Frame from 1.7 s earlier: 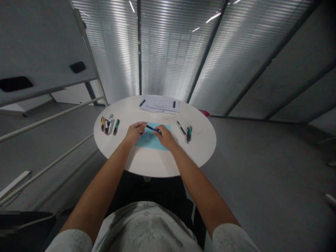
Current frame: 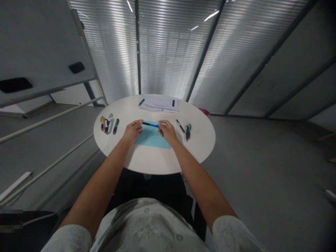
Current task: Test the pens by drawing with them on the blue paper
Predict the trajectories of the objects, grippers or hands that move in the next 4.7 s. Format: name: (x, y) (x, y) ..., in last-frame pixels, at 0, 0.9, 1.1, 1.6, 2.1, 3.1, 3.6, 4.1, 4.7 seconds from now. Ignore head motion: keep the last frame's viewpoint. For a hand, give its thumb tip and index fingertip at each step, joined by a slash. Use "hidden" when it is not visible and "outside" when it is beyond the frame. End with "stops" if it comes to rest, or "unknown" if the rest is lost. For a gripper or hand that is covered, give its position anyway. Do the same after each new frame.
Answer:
blue pen with black grip: (151, 125) (168, 123) (172, 125) (167, 127) (166, 130) (171, 131) (184, 120) hidden hidden
left hand: (144, 122)/(142, 122) (150, 131)/(149, 129) (148, 132)/(148, 129) (146, 134)/(149, 132) stops
right hand: (158, 122)/(159, 124) (182, 115)/(170, 123) (186, 114)/(175, 124) (162, 121)/(162, 126) (161, 131)/(159, 135) (167, 122)/(168, 119) (180, 121)/(180, 117) (181, 126)/(182, 124) (183, 126)/(185, 123)

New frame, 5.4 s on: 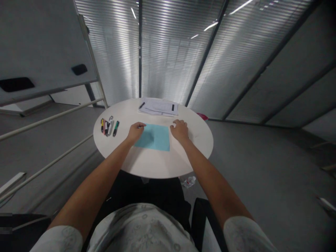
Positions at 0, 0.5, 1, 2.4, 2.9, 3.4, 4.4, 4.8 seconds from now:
green pen with black grip: (116, 128) (121, 127) (125, 125) (154, 131) stops
right hand: (173, 126)/(173, 123) (162, 136)/(161, 134) (162, 135)/(161, 133) (165, 125)/(164, 129) (163, 127)/(164, 129) stops

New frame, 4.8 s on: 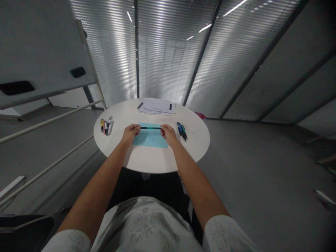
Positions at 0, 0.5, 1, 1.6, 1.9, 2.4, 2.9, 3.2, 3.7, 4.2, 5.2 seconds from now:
green pen with black grip: (151, 128) (151, 127) (149, 127) (150, 128) (150, 128) (151, 128) (151, 129) (150, 128) (159, 126) (165, 126) (160, 127)
right hand: (161, 126)/(162, 128) (160, 126)/(160, 128) (158, 128)/(159, 126) (159, 126)/(160, 127) (158, 128)/(160, 126) (159, 127)/(159, 127) (157, 128)/(158, 126) (156, 129)/(157, 128) (166, 122)/(167, 124) (172, 119)/(171, 124) (165, 128)/(164, 128)

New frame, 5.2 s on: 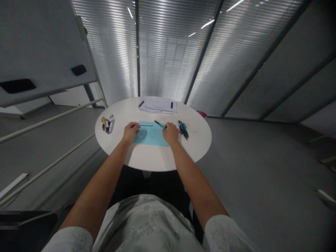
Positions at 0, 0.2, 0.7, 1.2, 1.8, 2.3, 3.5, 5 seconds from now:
thin ink refill: (146, 126) (147, 126) (148, 128) (156, 129) stops
left hand: (140, 126)/(138, 125) (141, 126)/(139, 125) (142, 127)/(141, 126) (143, 127)/(141, 126) (149, 132)/(147, 131) (147, 132)/(146, 131) (131, 124)/(131, 122) (134, 125)/(133, 122)
right hand: (166, 127)/(165, 126) (165, 131)/(164, 130) (156, 129)/(155, 129) (161, 130)/(160, 129) (152, 131)/(151, 130) (154, 130)/(155, 131) (170, 127)/(169, 125) (161, 132)/(159, 128)

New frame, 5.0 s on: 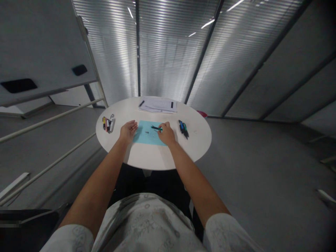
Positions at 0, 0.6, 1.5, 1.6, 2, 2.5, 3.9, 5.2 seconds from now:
green pen with black grip: (160, 129) (159, 131) (160, 130) (160, 129) (151, 129) (154, 128) (168, 124) (160, 128)
thin ink refill: (156, 126) (156, 126) (156, 126) (156, 126) (156, 126) (156, 126) (156, 126) (150, 123)
left hand: (134, 125)/(134, 122) (135, 125)/(134, 122) (137, 126)/(136, 123) (140, 127)/(139, 124) (149, 132)/(149, 131) (145, 127)/(145, 129) stops
right hand: (161, 131)/(159, 128) (159, 133)/(156, 130) (159, 132)/(159, 131) (158, 131)/(159, 130) (149, 131)/(150, 131) (152, 128)/(152, 127) (171, 118)/(165, 123) (160, 128)/(157, 127)

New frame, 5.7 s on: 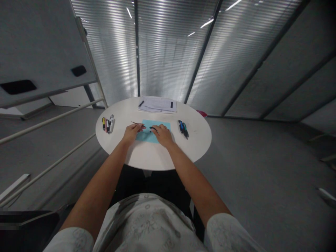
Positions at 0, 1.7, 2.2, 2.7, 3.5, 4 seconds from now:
green pen with black grip: (153, 128) (164, 121) (169, 122) (167, 126) (164, 131) (158, 131)
left hand: (142, 124)/(144, 126) (147, 130)/(148, 131) (146, 130)/(147, 131) (146, 130)/(147, 131) (146, 130)/(147, 131) (148, 132)/(148, 128)
right hand: (152, 131)/(152, 127) (164, 121)/(162, 119) (166, 120)/(167, 126) unknown

